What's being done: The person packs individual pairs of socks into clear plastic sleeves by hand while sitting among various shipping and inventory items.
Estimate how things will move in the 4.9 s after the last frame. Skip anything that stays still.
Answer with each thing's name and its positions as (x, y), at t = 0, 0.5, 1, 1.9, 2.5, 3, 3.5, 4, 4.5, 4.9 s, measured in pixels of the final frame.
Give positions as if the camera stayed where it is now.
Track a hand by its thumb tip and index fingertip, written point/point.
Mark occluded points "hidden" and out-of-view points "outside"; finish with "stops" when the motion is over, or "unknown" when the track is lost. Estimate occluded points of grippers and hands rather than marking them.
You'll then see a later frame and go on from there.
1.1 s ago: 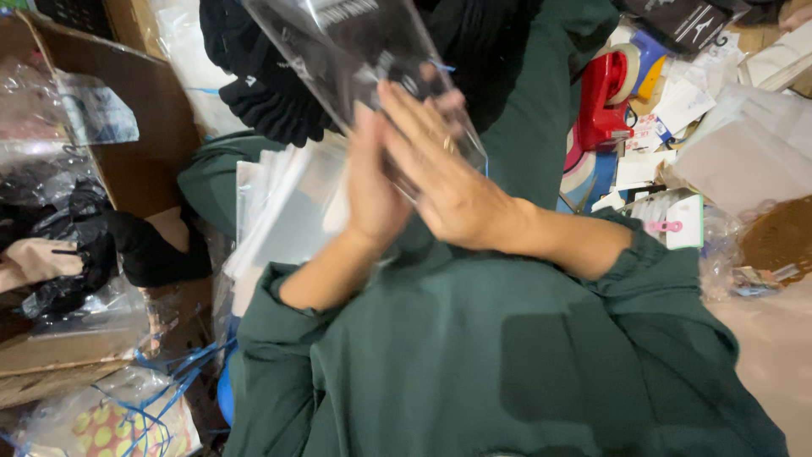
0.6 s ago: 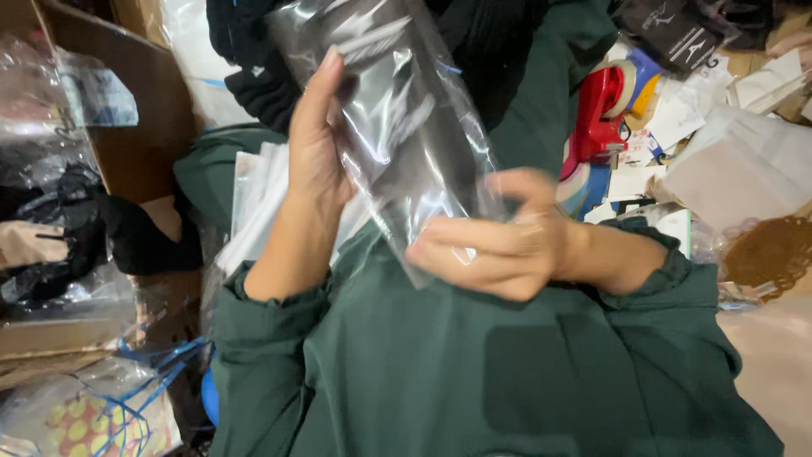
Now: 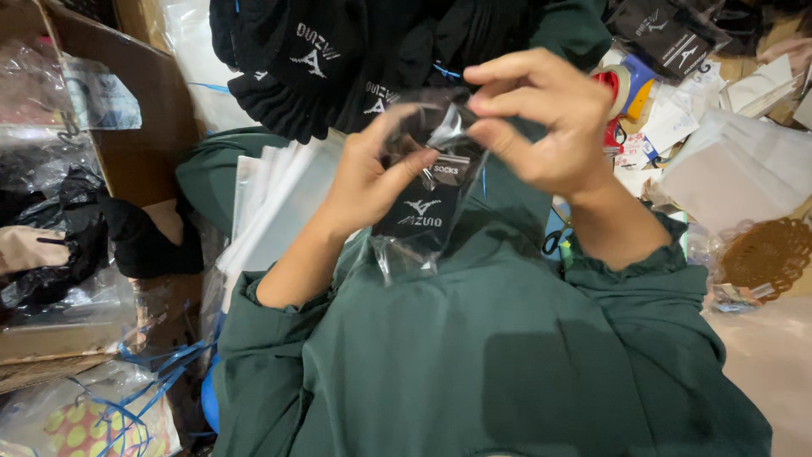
black socks packed in a clear sleeve: (429, 178) (513, 132) (485, 160) (465, 173) (480, 187) hidden hidden hidden hidden hidden
black sock pair with label card: hidden hidden hidden hidden hidden hidden (413, 45) (433, 48) (440, 56) (403, 160)
clear plastic sleeve: hidden hidden hidden hidden hidden hidden (313, 223) (314, 206) (276, 89) (248, 60)
left hand: (435, 154)/(432, 110) (459, 200)/(455, 177) (472, 187)/(470, 114) (418, 126)/(443, 129) (456, 149)/(468, 164) (285, 182)/(278, 194) (260, 205)/(260, 206) (290, 216)/(288, 214) (224, 125)/(226, 111) (251, 76)/(249, 77)
right hand: (461, 117)/(476, 100) (607, 16)/(618, 31) (519, 173)/(529, 128) (614, 151)/(607, 153) (489, 156)/(527, 76) outside/(553, 17) (412, 55)/(408, 15) (448, 60)/(457, 49) (451, 80)/(474, 40) (428, 177)/(413, 144)

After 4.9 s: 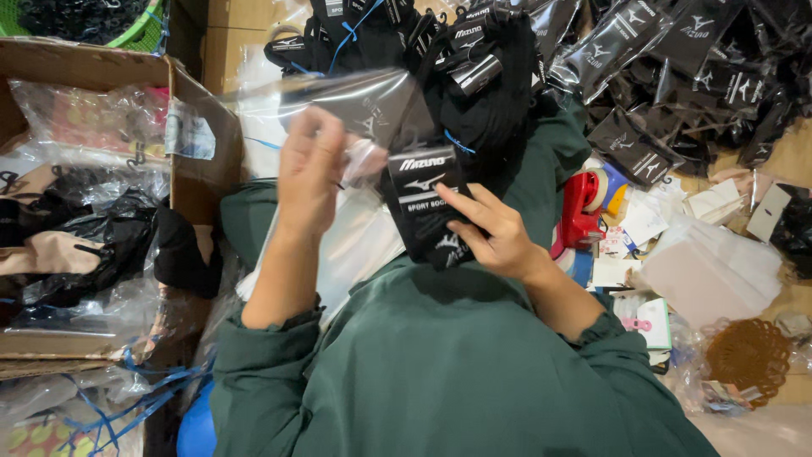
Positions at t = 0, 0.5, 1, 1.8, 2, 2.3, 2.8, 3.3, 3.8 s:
black sock pair with label card: (431, 206) (455, 209) (461, 211) (429, 141) (431, 122) (437, 97) (447, 189) (449, 225) (493, 205)
clear plastic sleeve: (332, 117) (370, 114) (334, 114) (399, 107) (414, 92) (430, 96) (445, 196) (446, 229) (486, 213)
left hand: (336, 125)/(332, 127) (378, 135)/(383, 130) (320, 96)/(321, 110) (385, 155)/(461, 139) (444, 196)/(464, 161) (443, 173)/(470, 156) (415, 142)/(424, 144) (450, 196)/(448, 168) (482, 244)/(480, 187)
right hand: (449, 222)/(442, 194) (475, 224)/(470, 198) (488, 227)/(479, 198) (431, 231)/(431, 203) (454, 236)/(428, 202) (448, 219)/(439, 165) (437, 294)/(436, 298) (468, 179)/(480, 172) (547, 140)/(543, 146)

